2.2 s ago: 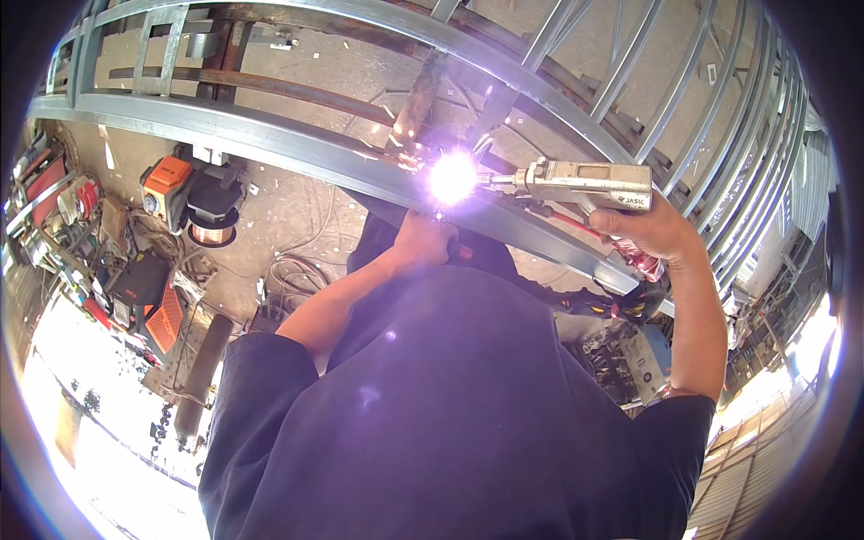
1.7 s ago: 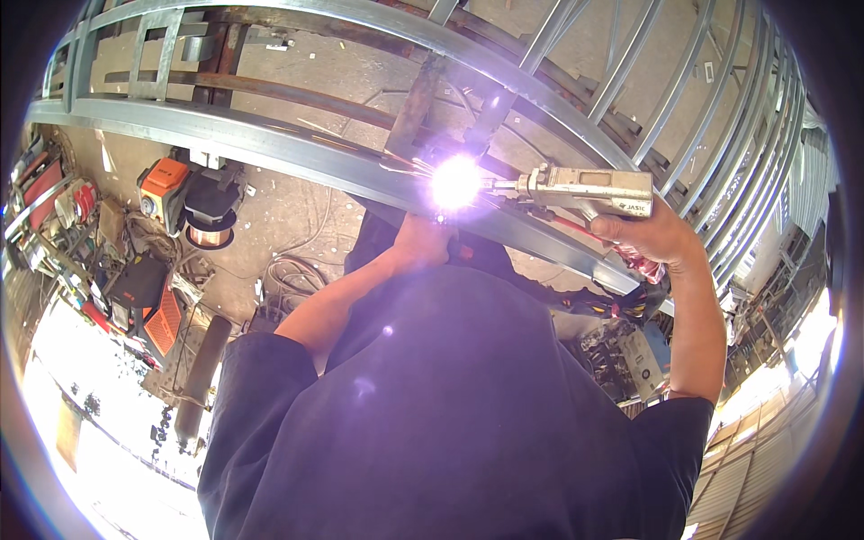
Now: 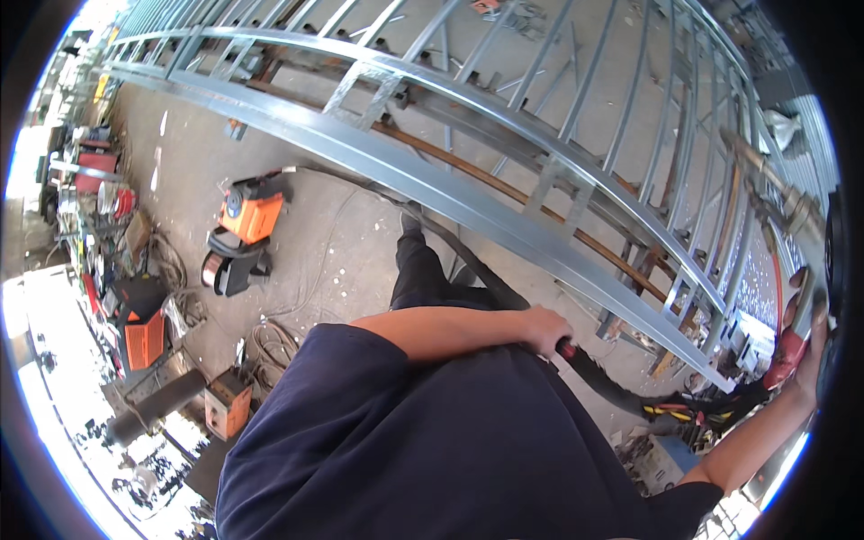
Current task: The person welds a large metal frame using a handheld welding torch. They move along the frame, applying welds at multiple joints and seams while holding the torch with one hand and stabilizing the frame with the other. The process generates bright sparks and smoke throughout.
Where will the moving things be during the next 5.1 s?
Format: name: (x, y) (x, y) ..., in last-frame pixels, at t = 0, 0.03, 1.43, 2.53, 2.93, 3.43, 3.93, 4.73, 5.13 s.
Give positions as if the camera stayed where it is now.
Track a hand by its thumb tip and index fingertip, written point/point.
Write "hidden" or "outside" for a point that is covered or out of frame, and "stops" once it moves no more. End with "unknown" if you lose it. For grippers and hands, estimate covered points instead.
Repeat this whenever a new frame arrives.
silver handheld welding torch: (805, 227) (809, 211) (504, 39) (496, 38) (499, 40) (509, 43) (554, 74) stops
black wrapped torch cable: (589, 370) (587, 364) (576, 88) (564, 75) (568, 79) (575, 85) (615, 111) stops
left hand: (550, 361)/(562, 347) (548, 357)/(561, 342) (317, 166)/(330, 172) (316, 165)/(332, 167) (316, 164)/(331, 167) (316, 164)/(331, 164) (333, 176)/(353, 173) (340, 178)/(358, 192) (340, 175)/(358, 190)
right hand: (811, 295)/(809, 270) (816, 286)/(814, 262) (499, 39)/(494, 52) (492, 39)/(487, 51) (496, 42)/(490, 53) (511, 45)/(507, 57) (558, 74)/(551, 88) stops

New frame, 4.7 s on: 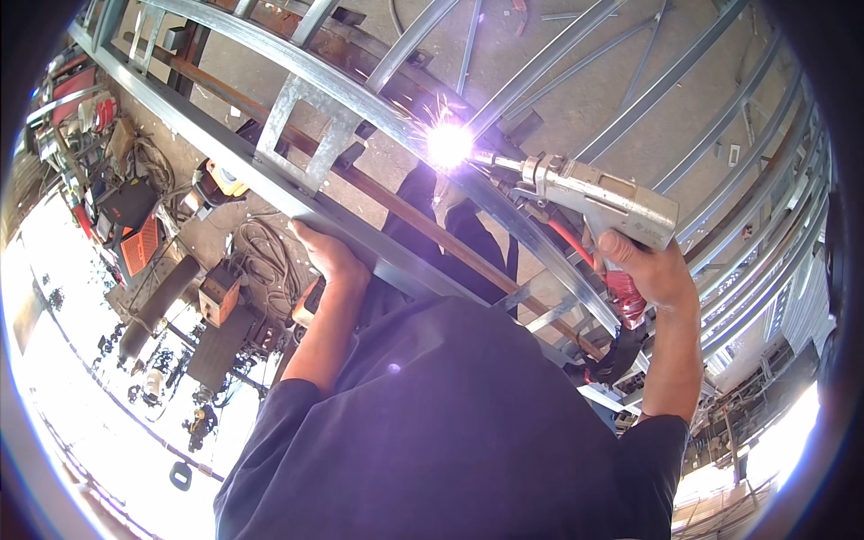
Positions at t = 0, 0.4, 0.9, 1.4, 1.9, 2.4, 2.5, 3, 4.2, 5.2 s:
silver handheld welding torch: (610, 202) (612, 205) (616, 213) (642, 262) (642, 260) (641, 261) (640, 261) (643, 263) (658, 295) (659, 297)
black wrapped torch cable: (610, 364) (610, 366) (612, 369) (621, 389) (622, 388) (621, 389) (621, 389) (620, 390) (621, 407) (626, 406)
left hand: (292, 221)/(319, 207) (291, 221)/(318, 208) (291, 221)/(317, 206) (285, 216)/(310, 204) (283, 214)/(310, 203) (281, 214)/(308, 203) (281, 214)/(308, 205) (280, 214)/(305, 204) (271, 199)/(297, 184) (269, 198)/(293, 183)
right hand: (601, 237)/(593, 201) (603, 241)/(595, 205) (608, 247)/(599, 215) (637, 292)/(630, 267) (634, 294)/(625, 261) (633, 293)/(625, 258) (633, 294)/(626, 258) (634, 295)/(626, 265) (650, 322)/(645, 296) (650, 327)/(644, 291)

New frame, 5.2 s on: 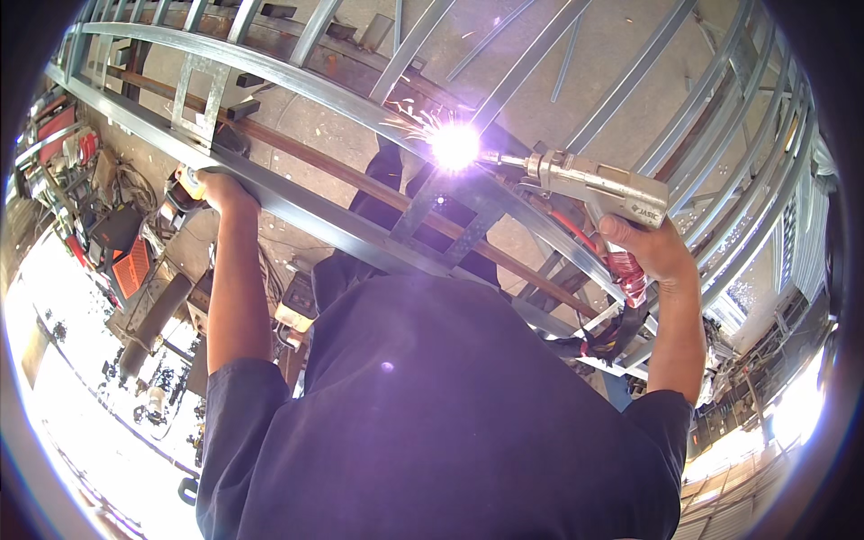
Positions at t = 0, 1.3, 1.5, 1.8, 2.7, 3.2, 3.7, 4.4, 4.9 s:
silver handheld welding torch: (609, 188) (639, 245) (575, 284) (482, 297) (453, 282) (457, 283) (469, 285) (503, 307) (505, 303)
black wrapped torch cable: (598, 347) (578, 371) (538, 372) (514, 367) (445, 350) (441, 351) (443, 347) (485, 350) (488, 352)
left hand: (196, 169)/(221, 157) (198, 164)/(223, 147) (199, 159)/(227, 145) (201, 152)/(228, 144) stops
right hand: (602, 224)/(592, 191) (601, 290)/(607, 251) (544, 317)/(564, 270) (475, 314)/(497, 266) (444, 293)/(470, 255) (448, 292)/(475, 257) (465, 302)/(485, 261) (500, 322)/(524, 288) (503, 315)/(526, 285)

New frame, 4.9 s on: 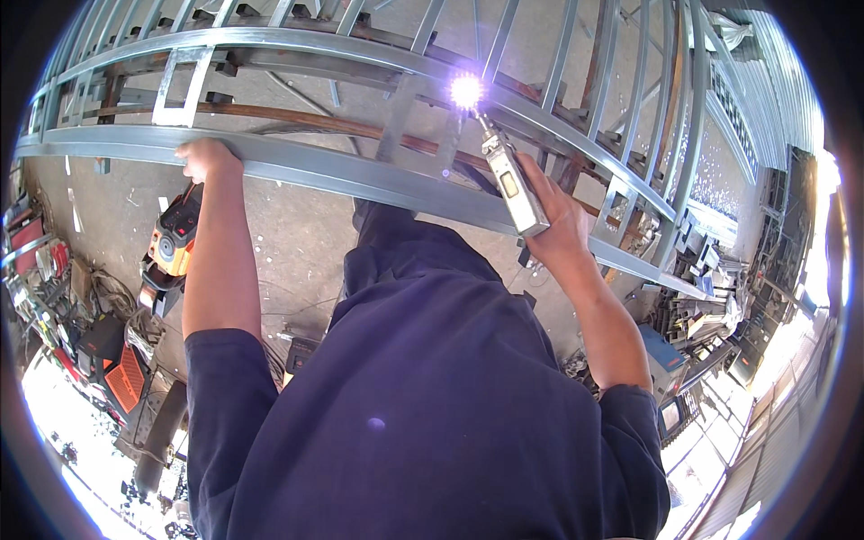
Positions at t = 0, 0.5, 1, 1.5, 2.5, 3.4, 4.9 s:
silver handheld welding torch: (514, 188) (520, 187) (540, 196) (636, 155) (489, 117) (490, 117) (542, 149)
black wrapped torch cable: (524, 252) (524, 252) (527, 250) (601, 240) (600, 198) (597, 195) (621, 218)
left hand: (180, 154)/(194, 164) (179, 154)/(193, 165) (197, 153)/(184, 167) (182, 158)/(202, 157) (227, 171)/(247, 178) (226, 172)/(241, 176) (226, 167)/(251, 176)
right hand: (519, 210)/(524, 150) (524, 209)/(527, 150) (543, 226)/(543, 164) (632, 214)/(615, 128) (491, 133)/(465, 133) (491, 143)/(471, 145) (549, 176)/(525, 163)

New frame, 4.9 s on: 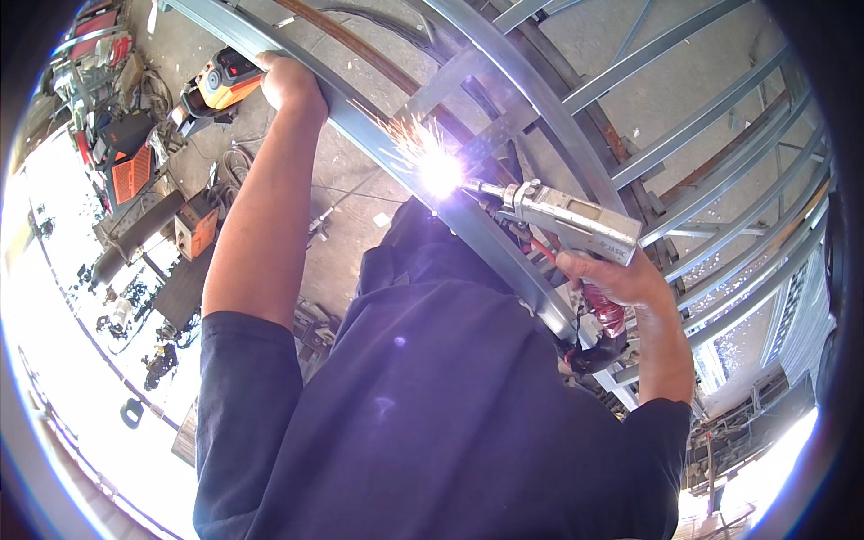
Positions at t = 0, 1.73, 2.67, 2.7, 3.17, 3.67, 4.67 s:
silver handheld welding torch: (581, 224) (709, 185) (699, 181) (699, 181) (700, 186) (707, 243) (699, 257)
black wrapped torch cable: (591, 356) (640, 358) (648, 347) (649, 347) (647, 349) (640, 362) (642, 360)
left hand: (259, 56)/(290, 67) (255, 54)/(283, 54) (247, 57)/(275, 61) (247, 57)/(275, 61) (252, 60)/(275, 56) (252, 60)/(271, 55) (255, 57)/(265, 55)
right hand: (560, 260)/(556, 221) (691, 216)/(685, 198) (681, 211)/(668, 187) (681, 212)/(668, 188) (680, 217)/(670, 194) (689, 277)/(686, 249) (679, 285)/(679, 261)

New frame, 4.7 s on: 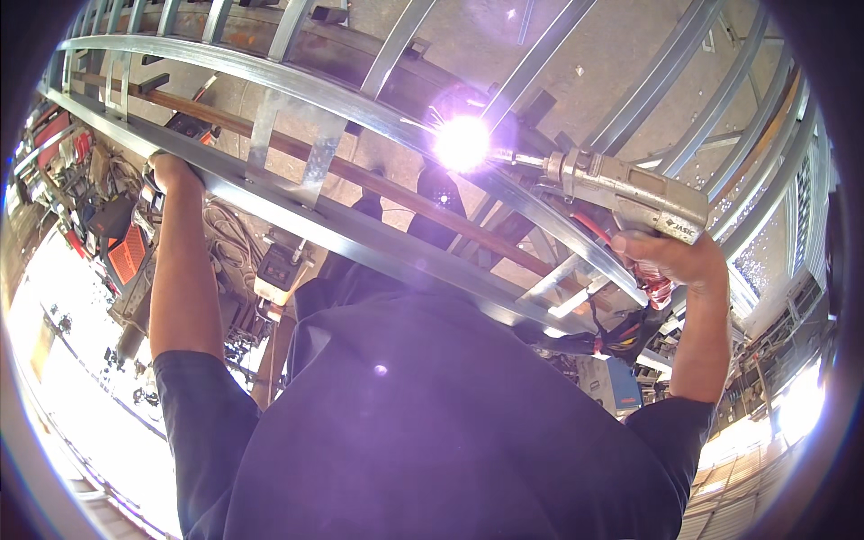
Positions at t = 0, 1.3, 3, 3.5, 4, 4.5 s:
silver handheld welding torch: (640, 197) (672, 223) (658, 525) (730, 391) (724, 306) (733, 332)
black wrapped torch cable: (583, 344) (576, 356) (478, 337) (532, 331) (540, 340) (540, 327)
left hand: (165, 145)/(176, 137) (165, 145)/(176, 137) (421, 289)/(414, 274) (458, 318)/(451, 308) (462, 318)/(464, 312) (462, 307)/(462, 296)
right hand: (615, 241)/(615, 209) (648, 273)/(644, 228) outside/(680, 529) (720, 410)/(720, 374) (713, 335)/(703, 293) (723, 352)/(722, 324)

